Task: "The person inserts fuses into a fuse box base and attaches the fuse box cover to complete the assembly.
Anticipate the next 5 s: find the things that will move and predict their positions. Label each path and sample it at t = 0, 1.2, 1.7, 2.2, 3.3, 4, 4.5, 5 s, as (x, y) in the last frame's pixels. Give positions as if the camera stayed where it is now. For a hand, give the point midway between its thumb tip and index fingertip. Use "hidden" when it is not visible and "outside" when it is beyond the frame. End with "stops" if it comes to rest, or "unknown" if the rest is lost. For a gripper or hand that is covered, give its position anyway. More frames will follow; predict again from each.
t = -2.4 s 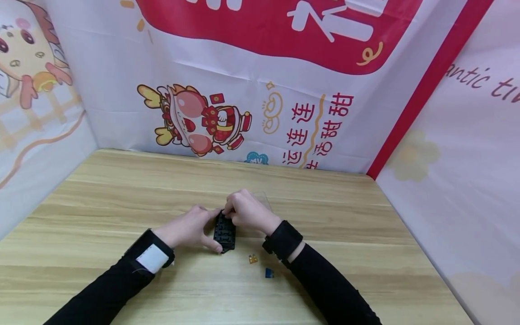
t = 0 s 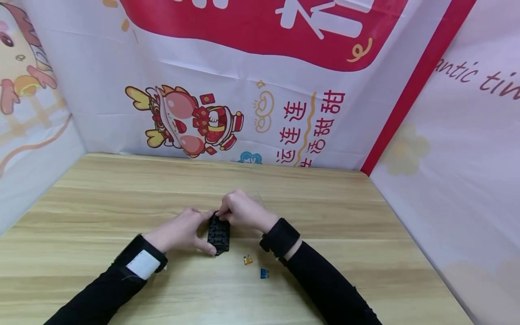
right hand: (215, 215) (217, 215) (218, 215) (217, 216) (224, 208) (229, 203) (232, 202) (236, 208)

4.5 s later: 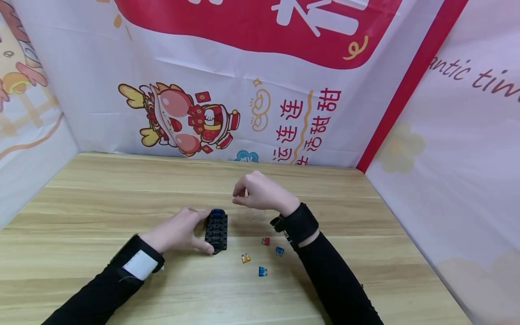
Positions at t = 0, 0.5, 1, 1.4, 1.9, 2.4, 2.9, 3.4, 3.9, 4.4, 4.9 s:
right hand: (229, 201) (234, 207) (242, 214) (244, 223) (250, 234) (253, 239) (252, 261) (257, 269) (256, 272) stops

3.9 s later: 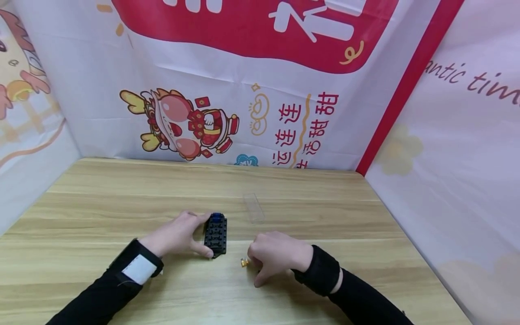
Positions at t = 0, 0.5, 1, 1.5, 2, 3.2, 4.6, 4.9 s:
right hand: (255, 274) (255, 275) (254, 276) (253, 276) (253, 274) (258, 263) (240, 241) (240, 240)

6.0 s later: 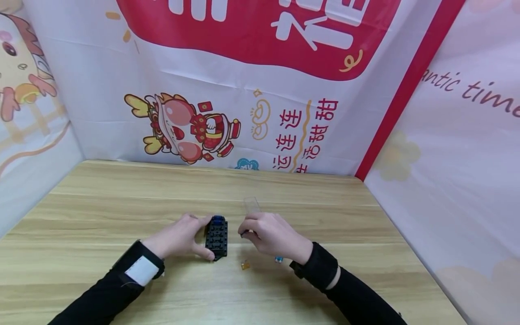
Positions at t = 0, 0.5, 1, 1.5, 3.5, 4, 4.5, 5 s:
blue blade fuse: (244, 234) (239, 229) (232, 219) (222, 218) hidden hidden hidden hidden
right hand: (237, 234) (233, 230) (227, 218) (217, 218) (213, 224) (215, 226) unknown

